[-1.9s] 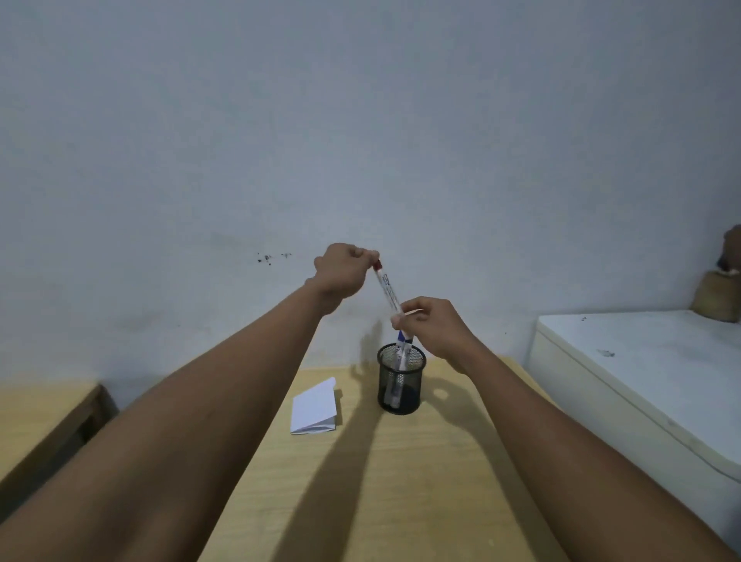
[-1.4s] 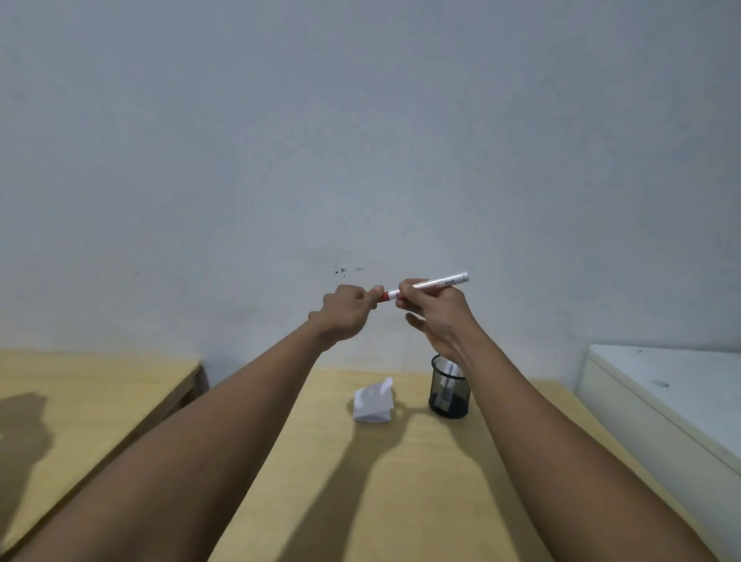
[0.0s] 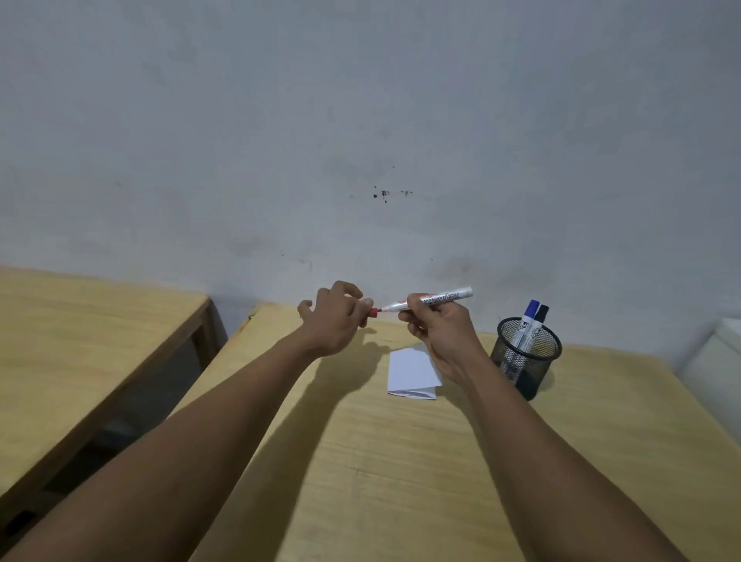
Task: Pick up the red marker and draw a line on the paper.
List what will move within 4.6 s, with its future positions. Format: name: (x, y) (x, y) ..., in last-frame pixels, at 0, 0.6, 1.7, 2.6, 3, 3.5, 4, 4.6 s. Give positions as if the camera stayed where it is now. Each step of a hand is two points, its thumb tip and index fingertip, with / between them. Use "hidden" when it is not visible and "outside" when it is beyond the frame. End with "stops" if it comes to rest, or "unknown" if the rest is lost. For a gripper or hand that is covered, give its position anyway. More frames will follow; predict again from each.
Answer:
red marker: (426, 300) (426, 328) (429, 333) (428, 338) (428, 338) (446, 324) (491, 308) (607, 289)
red marker cap: (372, 313) (370, 361) (364, 350) (364, 350) (364, 350) (364, 350) (399, 304) (490, 281)
left hand: (367, 296)/(365, 324) (372, 359)/(366, 355) (411, 415)/(401, 384) (409, 417)/(400, 377) (409, 416)/(401, 378) (371, 350)/(366, 325) (395, 301)/(406, 307) (493, 282)/(482, 273)
right hand: (408, 298)/(405, 300) (410, 327)/(407, 329) (413, 331)/(409, 335) (405, 337)/(402, 344) (405, 338)/(402, 350) (421, 316)/(415, 328) (455, 295)/(441, 308) (533, 258)/(506, 292)

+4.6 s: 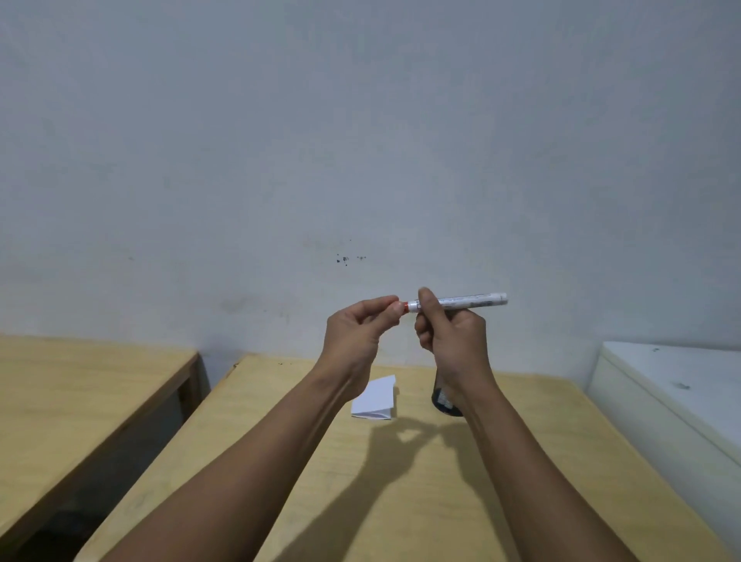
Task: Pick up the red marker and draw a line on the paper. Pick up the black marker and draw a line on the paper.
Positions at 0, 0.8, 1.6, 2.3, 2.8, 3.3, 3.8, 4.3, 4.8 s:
red marker: (454, 302) (485, 322) (472, 348) (463, 368) stops
black marker: (460, 365) (460, 365) (461, 366) (447, 284) (409, 292) (391, 331) (385, 366) stops
red marker cap: (403, 307) (497, 290) hidden hidden (471, 343) stops
black marker cap: (467, 342) (467, 342) (438, 315) (405, 283) (361, 298) (337, 337) (333, 362) (329, 383) (329, 383)
left hand: (403, 307)/(399, 303) (468, 294)/(458, 284) (474, 330)/(469, 333) (396, 270)/(397, 292) (352, 284)/(357, 301) (337, 322)/(336, 348) (328, 379)/(326, 387) (358, 411)/(357, 403) (360, 423)/(357, 396)
right hand: (424, 291)/(412, 313) (482, 315)/(495, 290) (479, 337)/(478, 332) (439, 278)/(434, 282) (377, 290)/(376, 295) (361, 333)/(361, 325) (361, 366)/(363, 366) (366, 371)/(366, 379) (365, 369)/(364, 381)

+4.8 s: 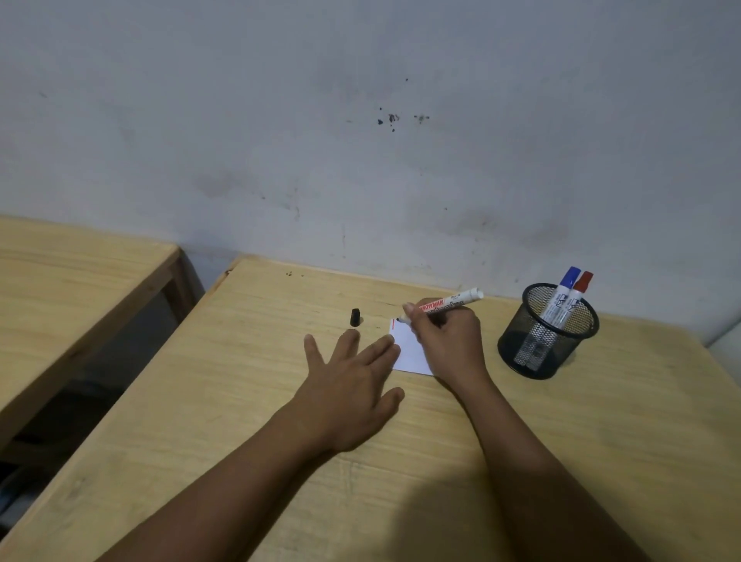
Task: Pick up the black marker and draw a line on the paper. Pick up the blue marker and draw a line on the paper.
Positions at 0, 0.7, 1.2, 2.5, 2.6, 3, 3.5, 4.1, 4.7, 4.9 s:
black marker: (442, 305) (441, 307) (479, 301) outside (721, 242) (673, 281) (629, 274) (571, 313) stops
blue marker: (550, 311) (550, 311) (550, 311) (550, 311) (550, 311) (550, 311) (550, 311) (549, 282) (656, 206) (631, 201)
black marker cap: (355, 316) (355, 316) (352, 314) (638, 248) (632, 195) (697, 217) (642, 240) (583, 279) stops
blue marker cap: (570, 277) (570, 277) (570, 277) (570, 277) (570, 277) (570, 277) (570, 277) (553, 239) (529, 194) (499, 186)
left hand: (400, 385)/(396, 339) (400, 383)/(394, 339) (357, 315)/(361, 306) (662, 260)/(644, 234) (667, 209)/(656, 179) outside/(718, 206) (574, 269)/(577, 240) (563, 236)/(563, 231) (542, 162)/(534, 209) (503, 161)/(506, 188)
right hand: (409, 302)/(407, 319) (409, 306)/(405, 321) (441, 288)/(435, 305) outside/(649, 259) outside/(707, 251) (641, 282)/(648, 267) (616, 276)/(669, 213) (607, 275)/(614, 248) (611, 188)/(597, 184) (580, 178)/(572, 178)

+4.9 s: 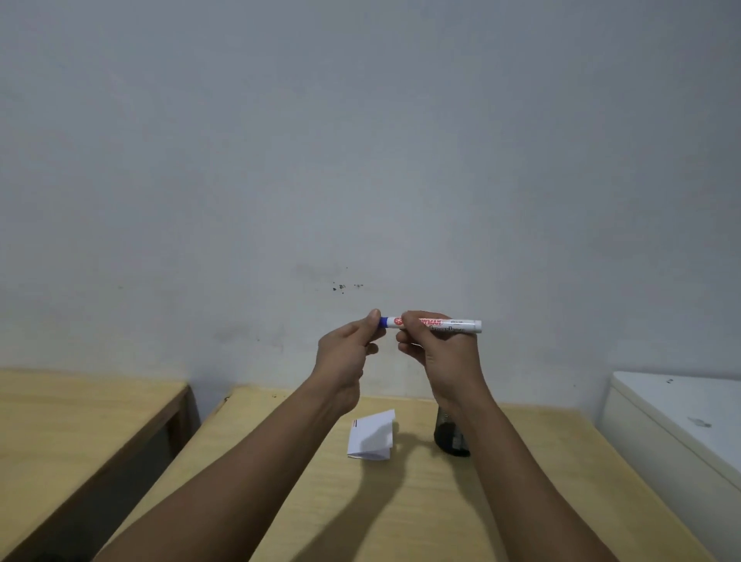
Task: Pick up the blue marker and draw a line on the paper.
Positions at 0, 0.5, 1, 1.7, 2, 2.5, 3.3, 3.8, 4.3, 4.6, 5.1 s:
blue marker: (428, 324) (404, 358) (391, 395) (391, 403) (389, 404) (388, 407) (414, 400) (414, 369) (438, 331) (444, 329) (450, 344)
blue marker cap: (382, 322) (324, 365) (315, 420) (322, 411) (322, 411) (322, 411) (324, 409) (339, 366) (383, 341) (390, 339) (408, 334)
left hand: (379, 312)/(386, 323) (334, 360)/(335, 365) (321, 417)/(319, 407) (362, 456)/(363, 439) (361, 457)/(362, 440) (362, 455)/(360, 443) (324, 406)/(324, 404) (349, 370)/(346, 375) (381, 341)/(389, 342) (387, 340)/(391, 338) (414, 336)/(414, 329)
right hand: (406, 317)/(404, 317) (376, 362)/(379, 352) (368, 397)/(368, 402) (371, 403)/(371, 410) (369, 405)/(368, 410) (370, 406)/(369, 415) (393, 394)/(394, 401) (391, 362)/(394, 364) (409, 323)/(405, 335) (412, 319)/(405, 333) (434, 336)/(480, 314)

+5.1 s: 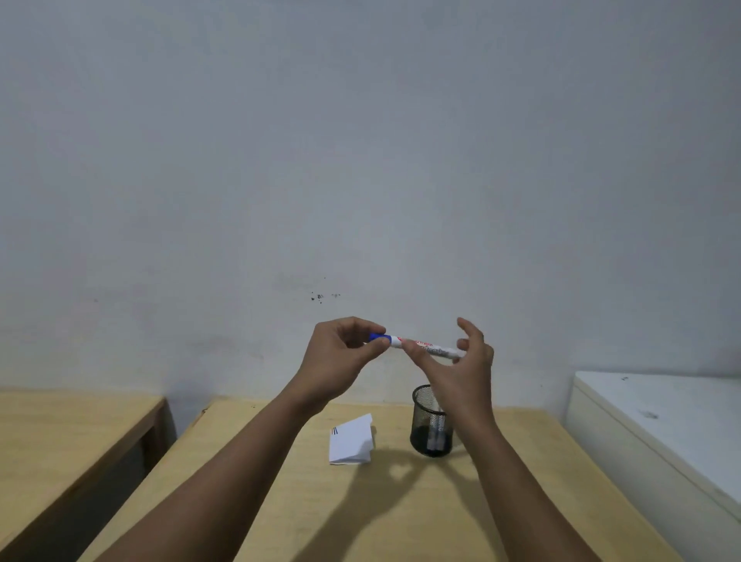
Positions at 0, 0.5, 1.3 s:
blue marker: (419, 346) (456, 354) (425, 394)
blue marker cap: (380, 338) (458, 324) (426, 374)
left hand: (386, 340)/(385, 334) (433, 347)/(423, 336) (441, 409)/(418, 404)
right hand: (404, 340)/(447, 318) (450, 350)/(464, 321) (423, 377)/(426, 358)

